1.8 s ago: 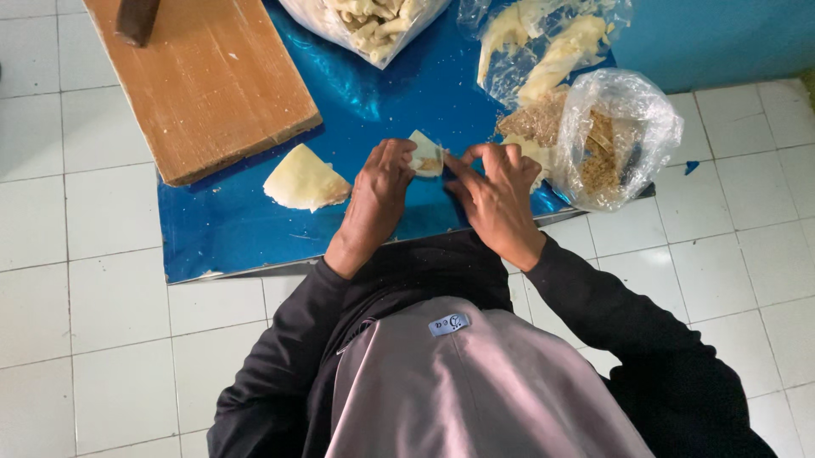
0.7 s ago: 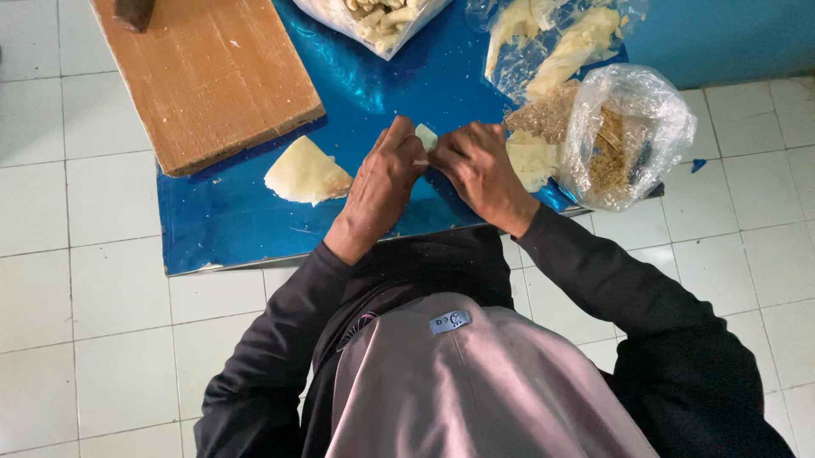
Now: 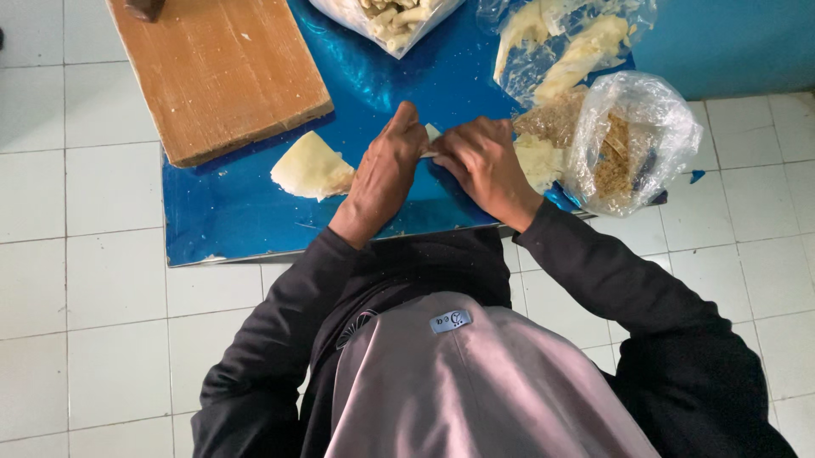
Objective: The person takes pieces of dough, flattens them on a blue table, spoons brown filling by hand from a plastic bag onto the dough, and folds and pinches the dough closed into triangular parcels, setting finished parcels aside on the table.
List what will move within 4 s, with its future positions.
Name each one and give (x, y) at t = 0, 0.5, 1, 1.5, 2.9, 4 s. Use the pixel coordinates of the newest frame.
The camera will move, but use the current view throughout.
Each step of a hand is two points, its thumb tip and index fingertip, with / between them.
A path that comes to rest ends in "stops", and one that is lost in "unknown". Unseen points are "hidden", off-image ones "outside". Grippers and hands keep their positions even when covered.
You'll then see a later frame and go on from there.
thin triangular dough wrapper: (429, 142) (426, 138) (428, 119) hidden hidden hidden
stack of pale yellow dough wrappers: (311, 168) (311, 168) (311, 168) (311, 168) (409, 128) (395, 138)
left hand: (420, 146)/(418, 143) (408, 153)/(414, 135) (301, 165)/(299, 147) (300, 180)/(281, 161) (252, 175)/(243, 172) (365, 150)/(399, 134)
right hand: (435, 156)/(439, 147) (452, 162)/(434, 134) (448, 122)/(419, 67) (393, 18)/outside (412, 122)/(426, 97) (405, 156)/(405, 134)

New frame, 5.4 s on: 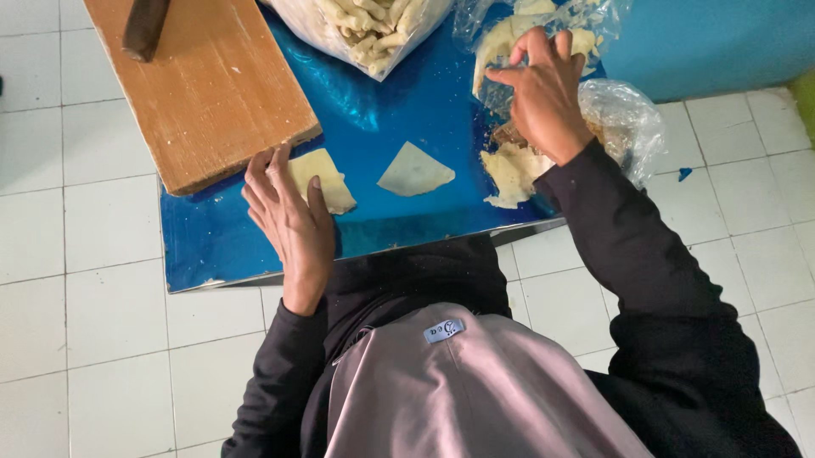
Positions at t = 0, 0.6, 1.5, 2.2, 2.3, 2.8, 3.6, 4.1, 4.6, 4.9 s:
left hand: (316, 186)/(284, 145) (401, 184)/(383, 165) (402, 185)/(382, 176) (386, 182)/(392, 159) (388, 182)/(390, 157) (395, 176)/(389, 145) (414, 198)/(408, 159) (401, 179)/(404, 158) (399, 181)/(406, 167) (407, 195)/(412, 178)
right hand: (518, 84)/(487, 76) (510, 99)/(471, 108) (456, 170)/(426, 158) (599, 173)/(580, 169) (593, 178)/(582, 176) (598, 140)/(601, 151) (479, 200)/(431, 183) (480, 194)/(451, 186) (440, 200)/(438, 173) (431, 200)/(429, 177)

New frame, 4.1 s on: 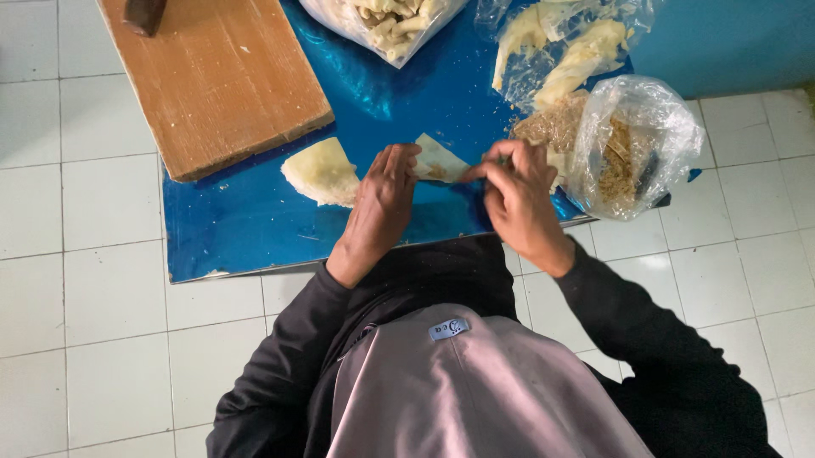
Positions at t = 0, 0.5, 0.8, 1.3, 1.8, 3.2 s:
left hand: (412, 171)/(416, 149) (410, 173)/(418, 159) (417, 188)/(424, 170) (413, 175)/(419, 168) (418, 181)/(423, 172) (404, 177)/(413, 155)
right hand: (492, 189)/(463, 180) (450, 194)/(450, 166) (442, 194)/(441, 170) (444, 170)/(442, 167) (439, 182)/(435, 171) (452, 180)/(435, 151)

